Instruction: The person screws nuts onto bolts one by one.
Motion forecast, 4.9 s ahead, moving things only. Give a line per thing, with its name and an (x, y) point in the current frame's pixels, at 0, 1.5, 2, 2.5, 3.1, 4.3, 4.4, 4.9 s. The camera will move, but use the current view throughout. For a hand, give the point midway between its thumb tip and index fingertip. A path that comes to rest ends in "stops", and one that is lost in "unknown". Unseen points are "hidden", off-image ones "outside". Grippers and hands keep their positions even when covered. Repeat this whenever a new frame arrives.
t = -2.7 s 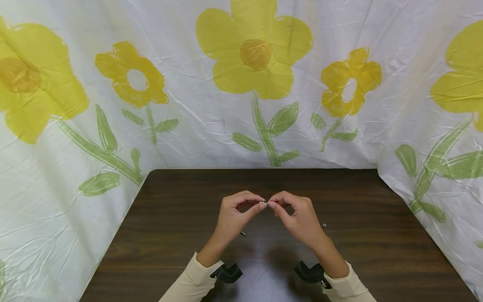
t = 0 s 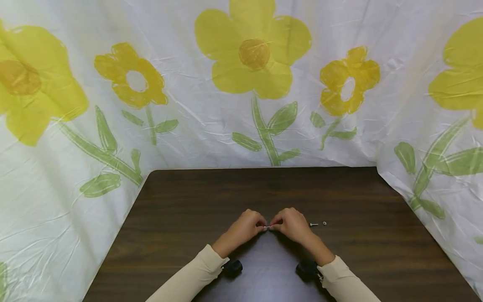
left hand: (264, 228) (289, 223) (304, 224) (308, 225) stops
right hand: (267, 228) (298, 219) (319, 222) (325, 222) (322, 222) (324, 227) stops

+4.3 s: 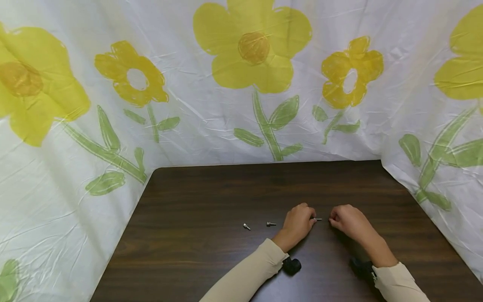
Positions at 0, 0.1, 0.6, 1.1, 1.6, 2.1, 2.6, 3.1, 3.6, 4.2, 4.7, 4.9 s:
silver bolt: (317, 219) (317, 219) (316, 218) (312, 211) (299, 197) (283, 186) (276, 181) stops
small silver nut: hidden hidden (331, 218) (326, 209) (316, 196) (303, 185) (288, 182) (282, 183) stops
left hand: (313, 220) (313, 220) (312, 219) (307, 211) (294, 198) (278, 187) (269, 182) stops
right hand: (328, 222) (329, 223) (330, 220) (325, 211) (316, 198) (302, 188) (287, 185) (281, 187) stops

